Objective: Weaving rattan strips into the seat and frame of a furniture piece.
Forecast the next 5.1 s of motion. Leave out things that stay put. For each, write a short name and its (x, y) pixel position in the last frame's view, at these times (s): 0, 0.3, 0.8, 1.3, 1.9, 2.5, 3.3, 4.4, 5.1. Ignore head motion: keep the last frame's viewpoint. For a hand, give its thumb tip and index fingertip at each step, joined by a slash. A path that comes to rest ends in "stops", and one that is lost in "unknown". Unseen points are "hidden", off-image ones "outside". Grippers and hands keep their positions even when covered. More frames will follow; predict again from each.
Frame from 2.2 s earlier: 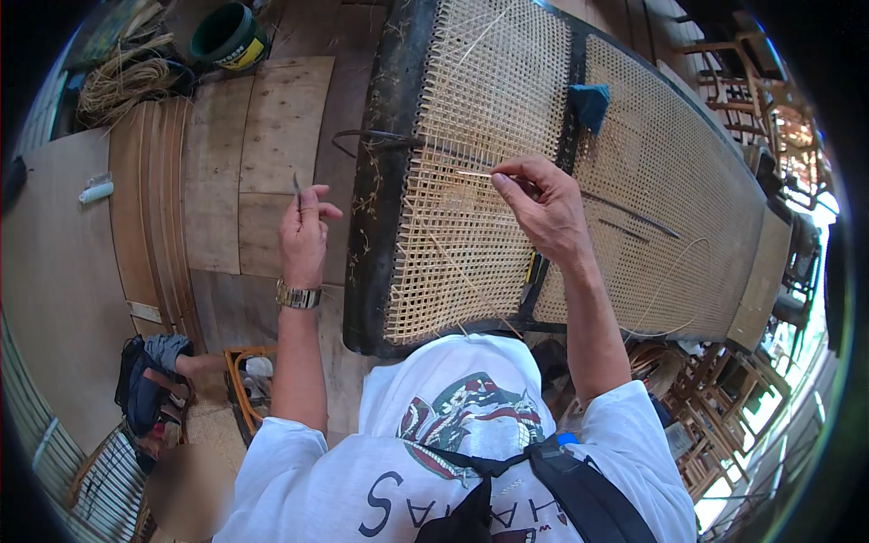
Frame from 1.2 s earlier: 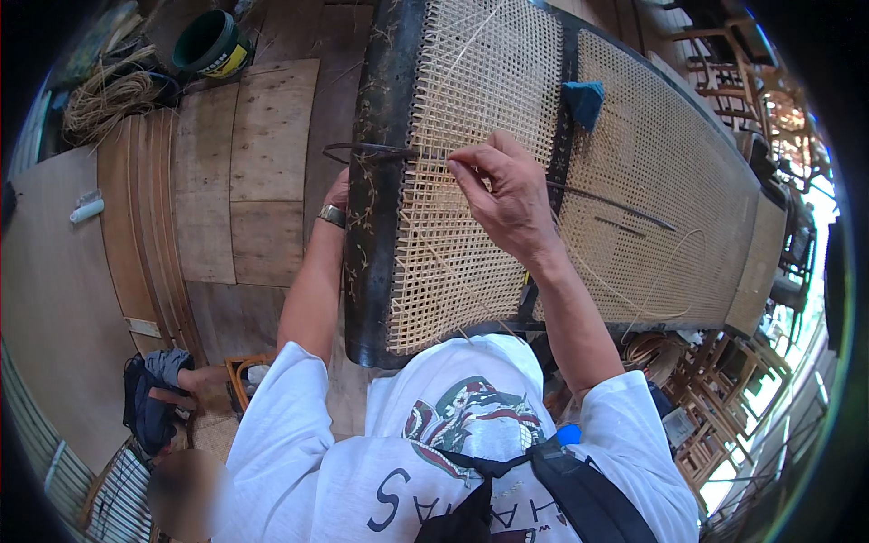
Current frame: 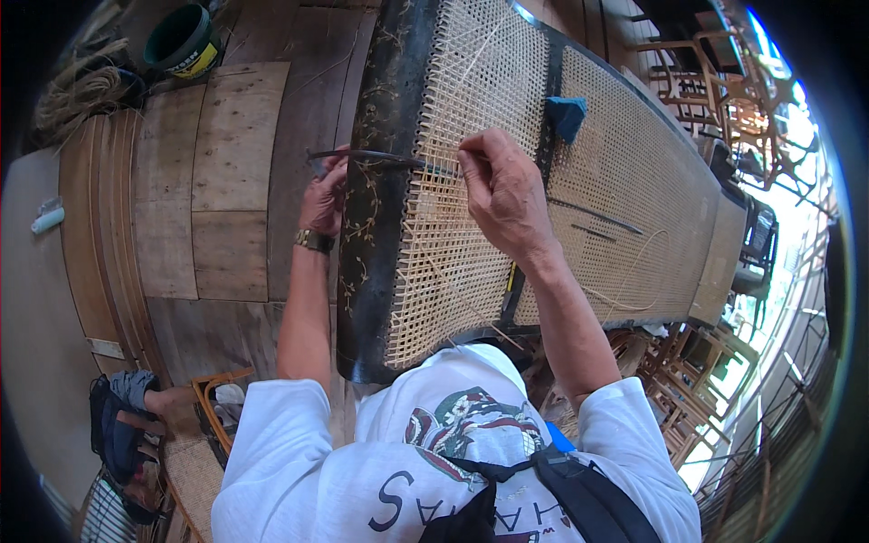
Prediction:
thin pale rattan strip: (550, 231) (555, 271) (551, 229) (556, 226) (566, 298) (496, 218) (528, 220) (499, 236) (527, 233)
small metal hand tool: (320, 174) (325, 165) (352, 167) (356, 164) (393, 155) (297, 162) (354, 169) stops
long dark flexible weaving strip: (441, 170) (426, 163) (415, 160) (411, 159) (408, 163) (400, 161) (487, 184) stops
left hand: (349, 164)/(358, 155) (358, 170)/(354, 138) (383, 153)/(391, 160) (384, 154)/(394, 161) (391, 162)/(401, 148) (317, 149)/(310, 136) (383, 164)/(380, 158) stops
right hand: (464, 159)/(470, 156) (449, 169)/(457, 166) (437, 170)/(437, 164) (432, 167)/(436, 164) (425, 162)/(420, 157) (413, 156)/(414, 161) (538, 232)/(531, 226) (510, 241)/(491, 238) (539, 240)/(517, 241)

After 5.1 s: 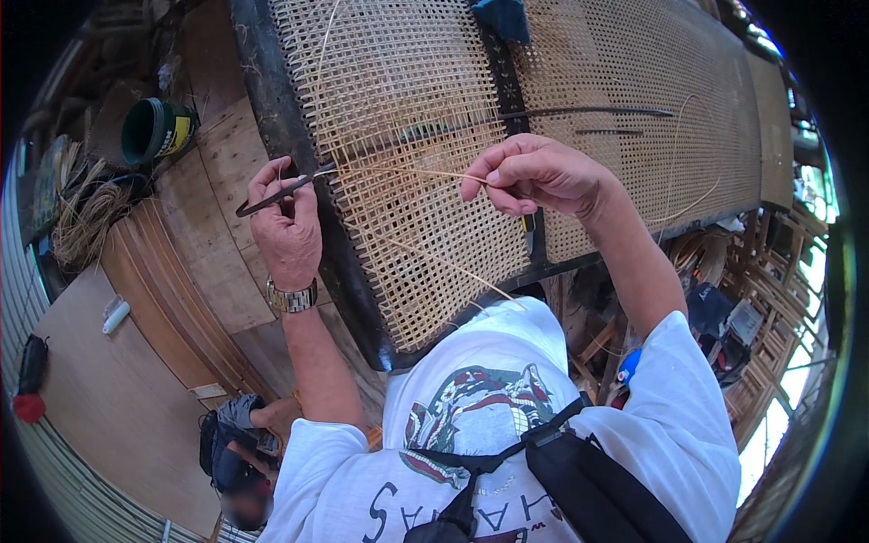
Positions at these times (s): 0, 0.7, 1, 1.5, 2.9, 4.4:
thin pale rattan strip: (478, 178) (637, 230) (658, 253) (664, 255) (678, 234) (607, 225)
small metal hand tool: (285, 197) (274, 197) (266, 195) (258, 195) (259, 192) (540, 181)
long dark flexible weaving strip: (434, 133) (472, 124) (487, 118) (478, 115) (485, 116) (427, 140)
left hand: (303, 182)/(303, 175) (291, 183)/(290, 174) (279, 183)/(282, 172) (273, 181)/(271, 170) (275, 179)/(278, 174) (516, 193)/(505, 185)
right hand: (496, 180)/(470, 192) (659, 234)/(641, 240) (675, 259)/(662, 259) (677, 261)/(660, 259) (691, 244)/(682, 240) (690, 262)/(685, 258)

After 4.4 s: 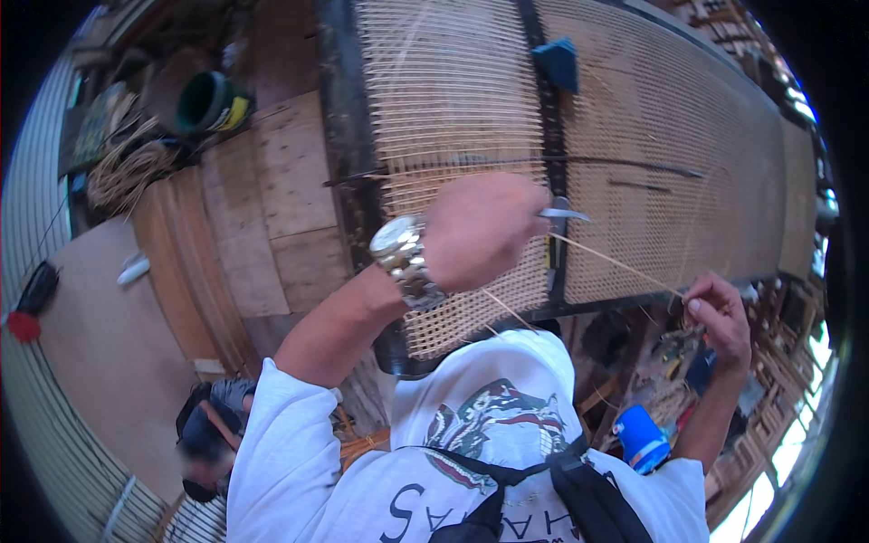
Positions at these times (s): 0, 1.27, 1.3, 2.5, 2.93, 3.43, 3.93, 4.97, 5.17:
thin pale rattan strip: (618, 263) (496, 213) (494, 212) (494, 150) (477, 171) (480, 216) (428, 289) (445, 298) (449, 300)
small metal hand tool: (562, 214) (337, 166) (342, 168) (340, 166) (324, 176) (336, 139) (417, 204) (422, 126) (409, 287)
long dark flexible weaving strip: (489, 162) (489, 162) (489, 162) (471, 164) (451, 163) (525, 153) stops
left hand: (539, 223)/(531, 215) (347, 178)/(343, 166) (350, 181)/(347, 168) (345, 162)/(351, 163) (357, 154)/(364, 175) (353, 170)/(359, 160) (424, 174)/(442, 189) (431, 132)/(455, 129) (407, 262)/(431, 263)
right hand: (692, 308)/(688, 304) (507, 211)/(504, 218) (505, 210)/(502, 217) (511, 160)/(517, 158) (496, 189)/(507, 187) (521, 254)/(516, 263) (417, 329)/(414, 325) (468, 444)/(468, 447) (471, 357)/(481, 332)

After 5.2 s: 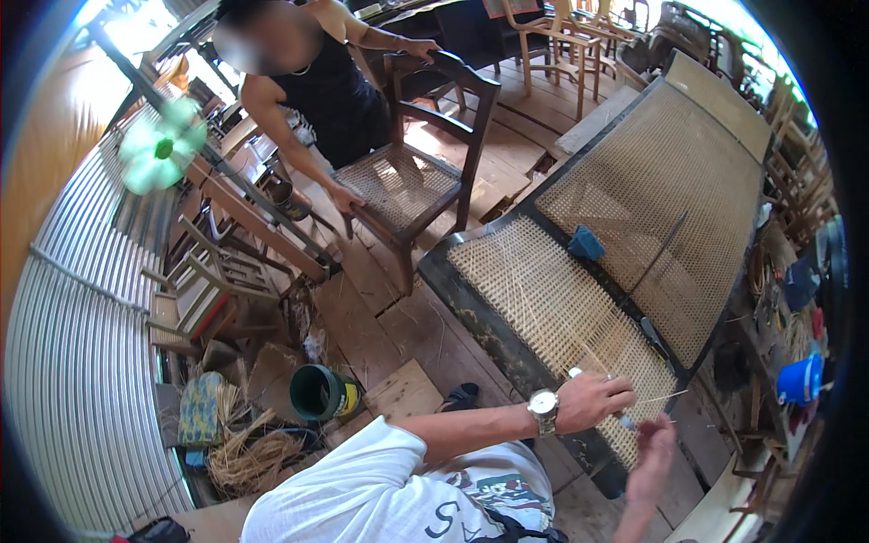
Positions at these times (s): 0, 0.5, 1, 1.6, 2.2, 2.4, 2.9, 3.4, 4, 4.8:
thin pale rattan strip: (638, 414) (559, 439) (534, 459) (597, 449) (605, 408) (584, 394) (574, 391) (565, 388) (561, 389) (553, 391)
small metal hand tool: (622, 418) (533, 418) (523, 458) (560, 434) (539, 401) (537, 400) (510, 406) (527, 400) (533, 394) (533, 391)
long dark flexible weaving strip: (622, 301) (622, 301) (622, 301) (622, 301) (602, 337) (603, 338) (604, 337) (600, 338) (607, 334) (612, 324)
left hand: (613, 409)/(625, 399) (523, 412)/(539, 407) (520, 448)/(530, 444) (549, 432)/(556, 424) (546, 410)/(538, 401) (543, 406)/(536, 402) (534, 417)/(520, 406) (544, 406)/(540, 406) (550, 402)/(546, 406) (546, 395)/(548, 394)
right hand: (665, 434)/(660, 421) (566, 470)/(560, 475) (537, 463)/(536, 461) (616, 462)/(618, 460) (610, 412)/(609, 408) (589, 398)/(589, 393) (578, 394)/(579, 392) (571, 394)/(571, 390) (567, 395)/(568, 394) (560, 393)/(559, 389)

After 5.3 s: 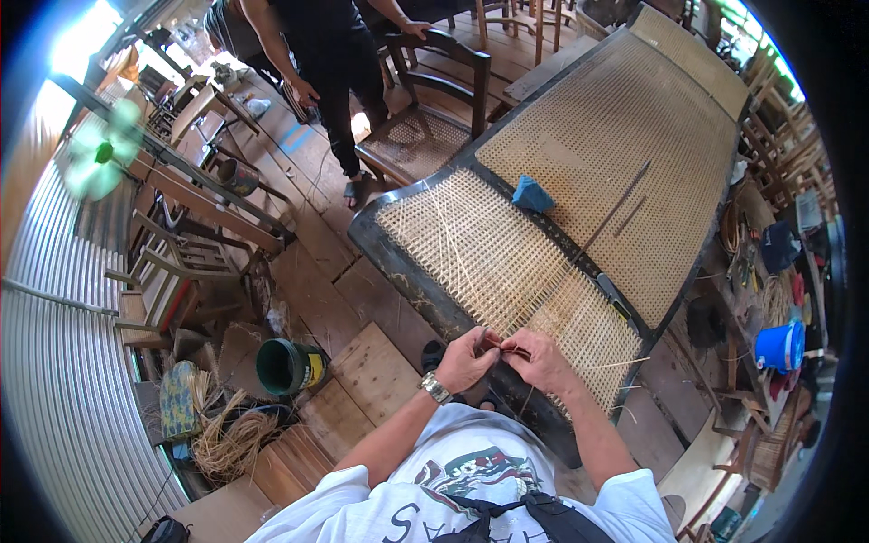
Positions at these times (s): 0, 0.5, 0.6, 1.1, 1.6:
thin pale rattan strip: (501, 348) (503, 343) (507, 346) (472, 355) (500, 343)
small metal hand tool: (482, 342) (486, 338) (489, 341) (434, 352) hidden
left hand: (494, 352)/(496, 345) (499, 347)/(497, 329) (499, 347)/(497, 330) (439, 367)/(429, 358) (488, 330)/(482, 335)

